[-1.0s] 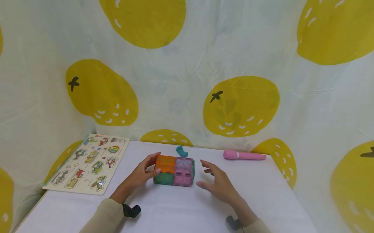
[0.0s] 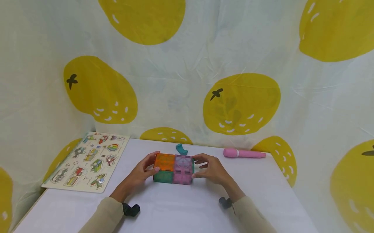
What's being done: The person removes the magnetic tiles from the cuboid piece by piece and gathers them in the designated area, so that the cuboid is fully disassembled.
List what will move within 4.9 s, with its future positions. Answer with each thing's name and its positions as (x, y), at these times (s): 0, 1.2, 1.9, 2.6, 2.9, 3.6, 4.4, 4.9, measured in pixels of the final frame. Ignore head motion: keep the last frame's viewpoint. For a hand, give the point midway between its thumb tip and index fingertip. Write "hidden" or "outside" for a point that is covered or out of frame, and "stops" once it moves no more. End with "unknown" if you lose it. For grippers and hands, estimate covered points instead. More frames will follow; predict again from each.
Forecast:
green square magnetic tile: (193, 167) (205, 162) stops
pink square magnetic tile: (184, 161) (184, 161) (184, 161) (184, 161) (184, 160) (192, 154) (223, 157) (227, 161)
right hand: (196, 168) (215, 163) (210, 161) (195, 164) (194, 164) (203, 155) (236, 157) (238, 160)

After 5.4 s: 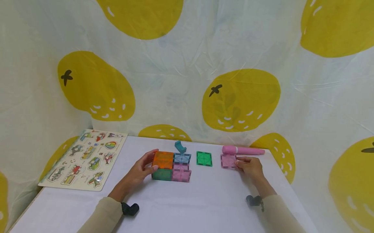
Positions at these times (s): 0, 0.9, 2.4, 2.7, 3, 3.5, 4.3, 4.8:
pink square magnetic tile: (181, 175) (181, 175) (191, 170) (203, 163) (221, 159) (240, 158) (252, 163) (253, 165)
right hand: (241, 162) (211, 165) (199, 167) (214, 161) (232, 157) (251, 157) (265, 162) (267, 165)

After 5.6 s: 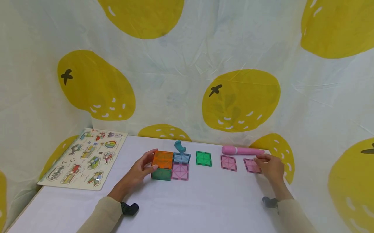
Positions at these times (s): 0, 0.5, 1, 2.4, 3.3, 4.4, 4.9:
blue square magnetic tile: (182, 158) (182, 158) (182, 158) (189, 151) (208, 169) (207, 182) (205, 183)
right hand: (261, 159) (229, 152) (199, 154) (198, 149) (220, 169) (219, 183) (214, 176)

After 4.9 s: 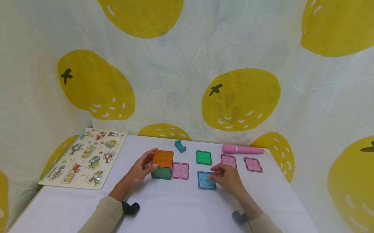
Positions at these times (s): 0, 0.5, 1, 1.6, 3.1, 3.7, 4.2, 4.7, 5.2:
pink square magnetic tile: (181, 171) (181, 171) (180, 171) (188, 168) (231, 182) stops
right hand: (214, 175) (193, 170) (184, 171) (193, 169) (237, 184) (214, 169) (185, 161) (172, 158) (173, 158)

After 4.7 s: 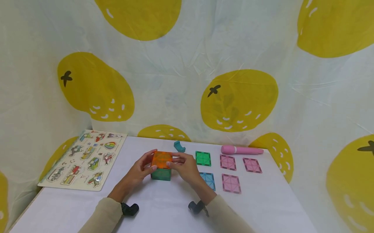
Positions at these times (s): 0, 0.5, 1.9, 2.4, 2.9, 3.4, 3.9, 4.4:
orange square magnetic tile: (162, 160) (162, 160) (170, 154) (191, 155) (215, 162) (240, 172) (256, 180) (259, 186)
right hand: (171, 159) (172, 159) (181, 153) (202, 155) (227, 161) (253, 170) (269, 179) (273, 185)

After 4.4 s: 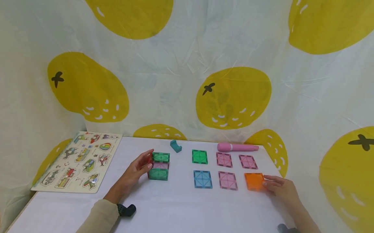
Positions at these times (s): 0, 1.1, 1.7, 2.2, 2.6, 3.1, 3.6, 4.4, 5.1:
green square magnetic tile: (158, 174) (158, 174) (158, 174) (162, 175) (176, 179) (199, 192) (206, 200) (203, 203) (203, 203)
right hand: (268, 181) (195, 172) (168, 171) (174, 174) (188, 176) (211, 186) (218, 195) (207, 183) (176, 157)

